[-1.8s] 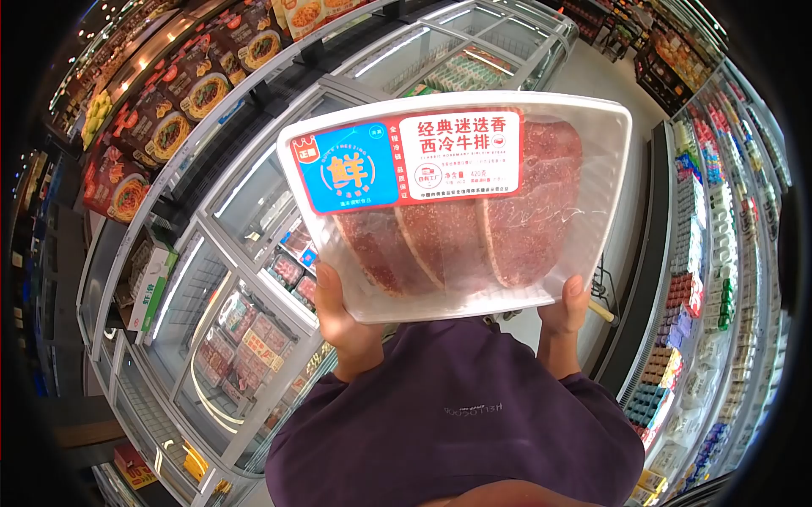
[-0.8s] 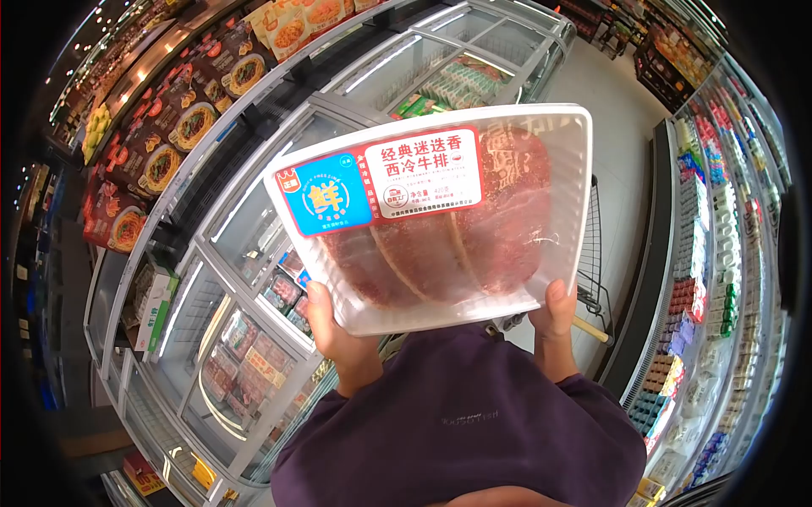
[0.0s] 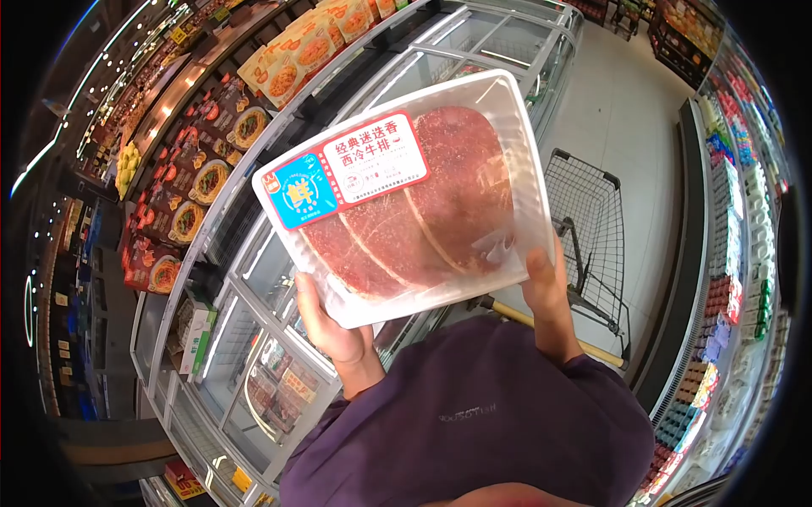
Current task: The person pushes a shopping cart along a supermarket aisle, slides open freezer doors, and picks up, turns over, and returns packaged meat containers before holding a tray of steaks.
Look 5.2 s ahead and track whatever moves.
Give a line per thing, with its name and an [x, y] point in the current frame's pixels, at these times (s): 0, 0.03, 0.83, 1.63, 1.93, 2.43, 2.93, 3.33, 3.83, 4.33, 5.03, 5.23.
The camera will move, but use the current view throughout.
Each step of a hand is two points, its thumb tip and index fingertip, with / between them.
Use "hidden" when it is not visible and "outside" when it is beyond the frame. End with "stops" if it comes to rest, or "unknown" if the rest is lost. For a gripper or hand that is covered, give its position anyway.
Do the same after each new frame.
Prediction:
white plastic tray of steaks: [409, 200] [407, 200] [430, 207] [387, 313] [370, 337] [366, 344] [401, 331] [452, 337] [461, 342] [410, 361] [294, 420] [288, 413]
left hand: [293, 281]/[316, 239] [293, 282]/[315, 240] [390, 312]/[341, 236] [387, 359]/[361, 335] [369, 379]/[343, 357] [364, 388]/[336, 361] [397, 384]/[364, 344] [447, 390]/[405, 354] [464, 401]/[416, 365] [417, 434]/[369, 382] [301, 456]/[306, 422] [296, 450]/[303, 427]
right hand: [533, 256]/[507, 192] [532, 254]/[506, 192] [563, 201]/[534, 177] [430, 284]/[430, 269] [415, 317]/[408, 301] [428, 344]/[424, 307] [476, 340]/[474, 291] [515, 308]/[502, 287] [522, 307]/[507, 290] [482, 333]/[470, 297] [351, 445]/[347, 403] [316, 496]/[306, 486]

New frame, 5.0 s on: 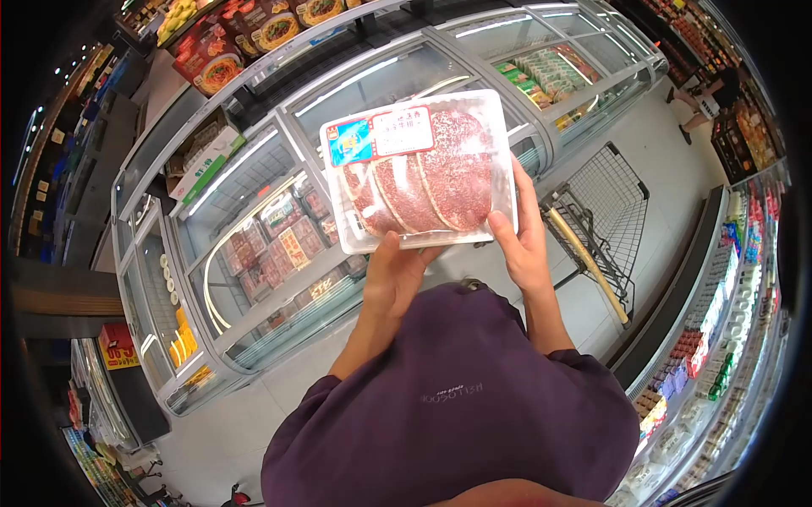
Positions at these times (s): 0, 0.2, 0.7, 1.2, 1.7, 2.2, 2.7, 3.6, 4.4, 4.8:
white plastic tray of steaks: [420, 171] [391, 179] [353, 196] [355, 173] [360, 155] [359, 147] [369, 143] [382, 131] [406, 140] [374, 148]
left hand: [395, 230]/[410, 196] [367, 239]/[386, 215] [344, 252]/[347, 215] [349, 233]/[341, 198] [351, 211]/[350, 183] [355, 202]/[355, 174] [362, 200]/[358, 174] [375, 187]/[373, 161] [396, 185]/[387, 165] [370, 185]/[361, 173]
right hand: [492, 213]/[512, 158] [494, 226]/[560, 149] unknown

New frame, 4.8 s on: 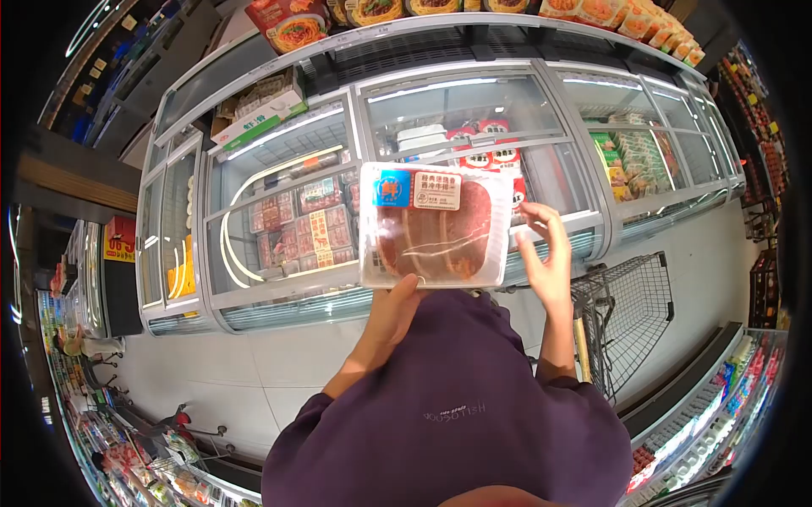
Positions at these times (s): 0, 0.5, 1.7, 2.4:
white plastic tray of steaks: [435, 226] [465, 222] [651, 192] [611, 198]
left hand: [414, 276]/[411, 242] [451, 269]/[438, 240] [570, 313]/[557, 258] [536, 339]/[495, 282]
right hand: [521, 235]/[529, 208] [466, 278]/[477, 224] [579, 299]/[584, 189] [529, 327]/[530, 213]

